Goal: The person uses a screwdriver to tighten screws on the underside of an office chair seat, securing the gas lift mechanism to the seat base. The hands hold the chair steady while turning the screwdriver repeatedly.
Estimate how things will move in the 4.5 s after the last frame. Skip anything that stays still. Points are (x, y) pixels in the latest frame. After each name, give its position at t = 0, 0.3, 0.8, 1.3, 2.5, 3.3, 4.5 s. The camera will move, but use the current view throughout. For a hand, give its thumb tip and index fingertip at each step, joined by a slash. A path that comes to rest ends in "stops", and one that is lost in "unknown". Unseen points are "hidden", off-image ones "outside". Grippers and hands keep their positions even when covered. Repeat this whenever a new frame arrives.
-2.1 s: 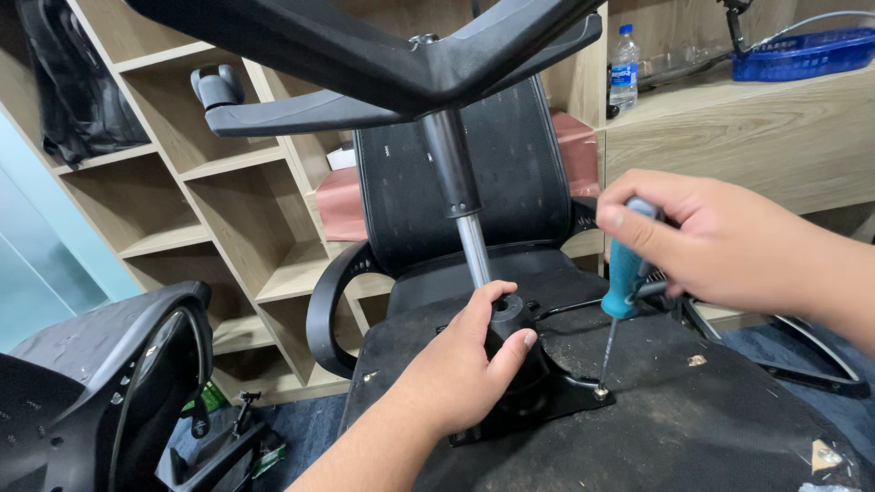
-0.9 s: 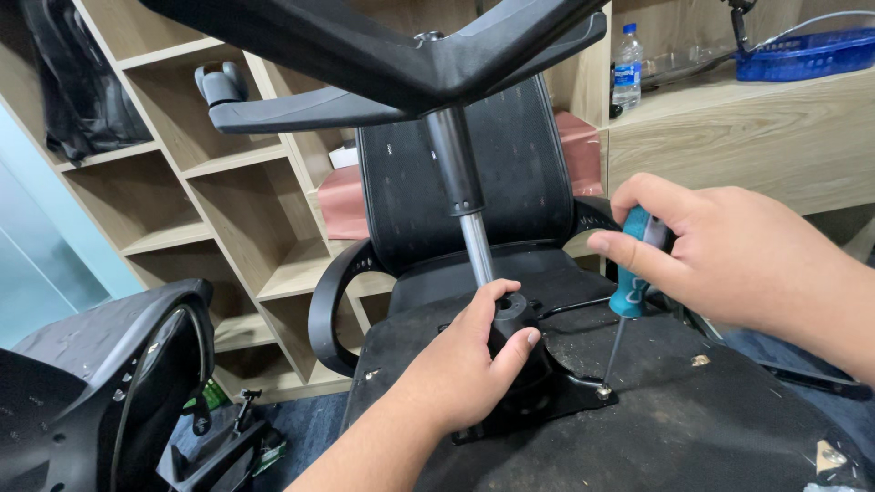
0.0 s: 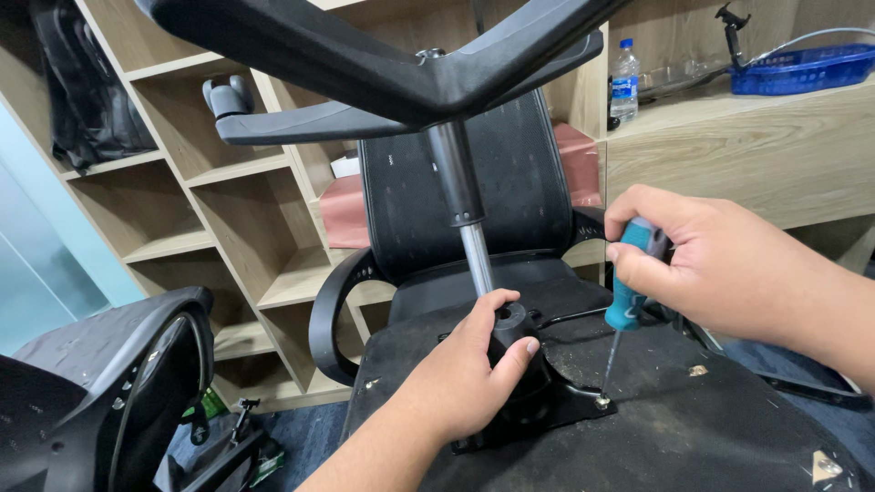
right hand: (613, 257)/(618, 241) (637, 247)/(594, 228) (603, 250)/(624, 254) (609, 247)/(600, 233) (598, 234)/(613, 227) (598, 245)/(613, 240) (591, 266)/(614, 253)

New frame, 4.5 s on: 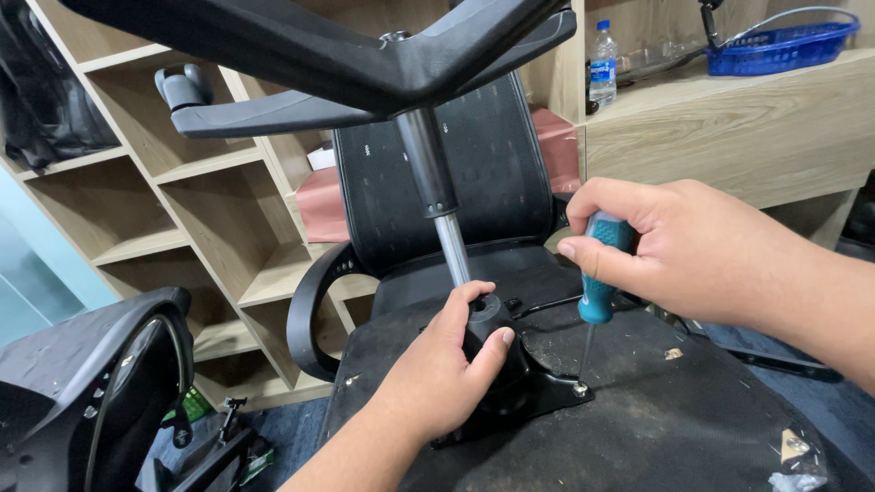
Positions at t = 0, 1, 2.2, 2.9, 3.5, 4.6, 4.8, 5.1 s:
right hand: (562, 256)/(586, 242) (570, 237)/(589, 227) (576, 248)/(573, 216) (575, 258)/(597, 225) (566, 258)/(580, 215) (567, 243)/(574, 214) (568, 248)/(582, 227) (600, 240)/(560, 216)

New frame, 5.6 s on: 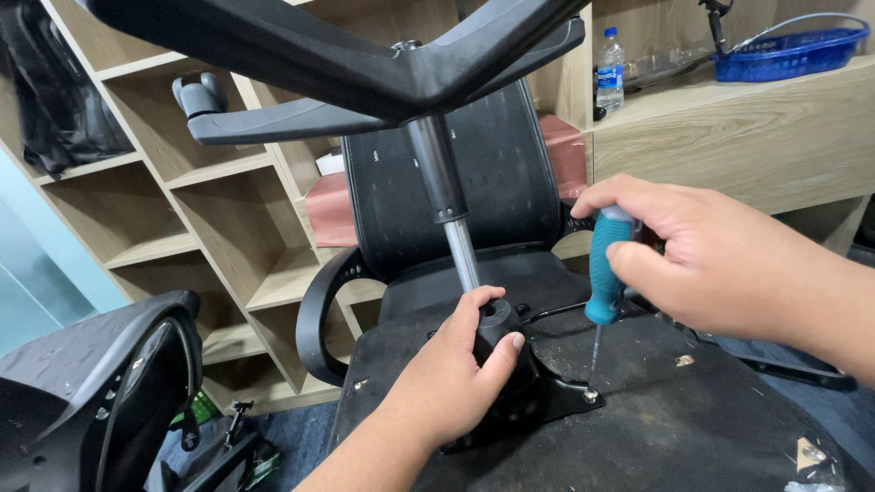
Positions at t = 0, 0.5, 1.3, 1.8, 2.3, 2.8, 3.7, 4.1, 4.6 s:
right hand: (605, 249)/(582, 217) (600, 253)/(606, 230) (612, 242)/(582, 207) (609, 246)/(603, 220) (599, 244)/(605, 233) (599, 240)/(598, 225) (591, 254)/(604, 244) (622, 244)/(601, 230) (586, 251)/(602, 235)

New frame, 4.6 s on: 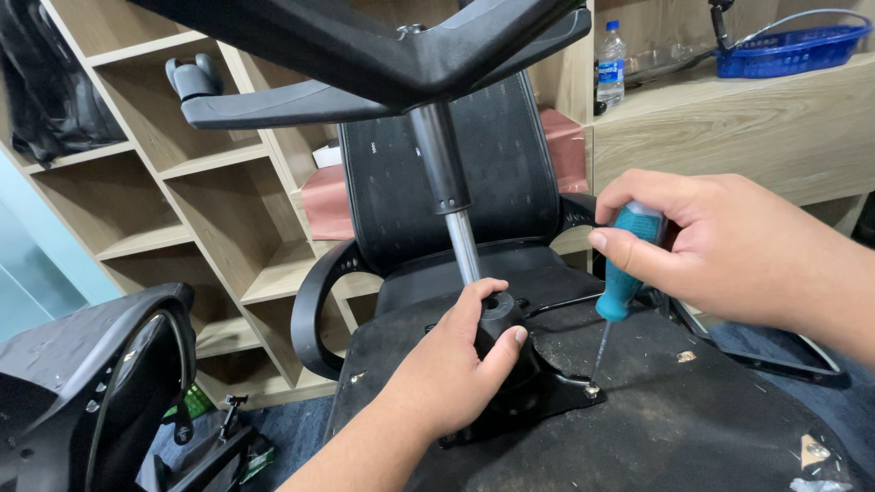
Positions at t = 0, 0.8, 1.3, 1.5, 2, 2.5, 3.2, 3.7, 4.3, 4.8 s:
right hand: (594, 246)/(610, 229) (604, 249)/(609, 234) (633, 234)/(587, 214) (593, 236)/(602, 220) (635, 239)/(591, 211) (600, 229)/(607, 222) (596, 254)/(611, 224) (624, 243)/(593, 218) (649, 241)/(603, 216) (594, 247)/(601, 231)

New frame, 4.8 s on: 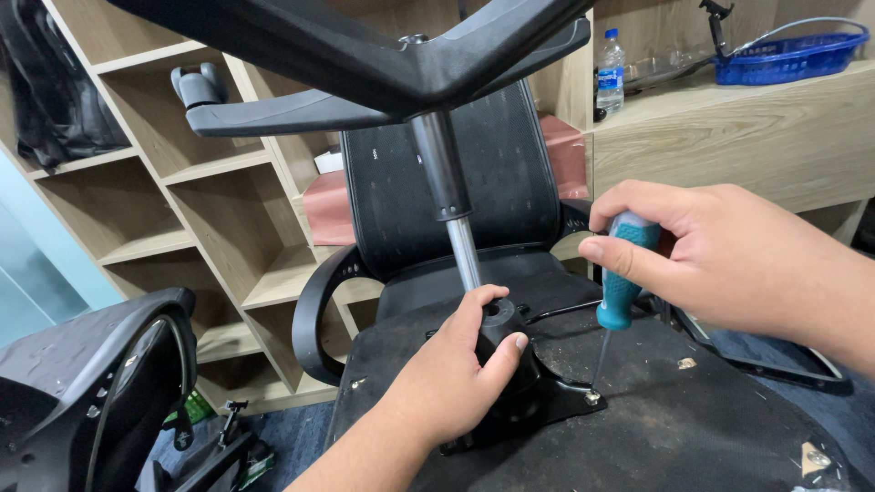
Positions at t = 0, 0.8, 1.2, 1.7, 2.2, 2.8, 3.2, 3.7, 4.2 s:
right hand: (594, 253)/(601, 237) (598, 246)/(606, 237) (618, 239)/(585, 226) (631, 247)/(598, 226) (621, 246)/(611, 229) (610, 253)/(612, 240) (616, 243)/(607, 235) (617, 247)/(601, 227) (604, 254)/(619, 252)

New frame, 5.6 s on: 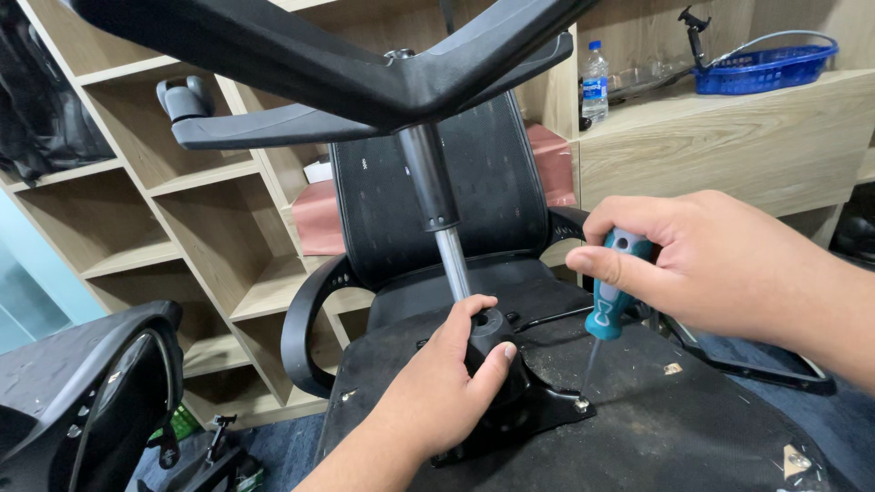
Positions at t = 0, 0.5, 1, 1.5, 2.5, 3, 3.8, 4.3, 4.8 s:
right hand: (584, 265)/(602, 262) (594, 254)/(588, 250) (605, 264)/(586, 242) (575, 273)/(601, 255) (612, 253)/(587, 241) (587, 254)/(597, 247) (597, 262)/(586, 246) (580, 253)/(598, 259) (608, 273)/(570, 244)

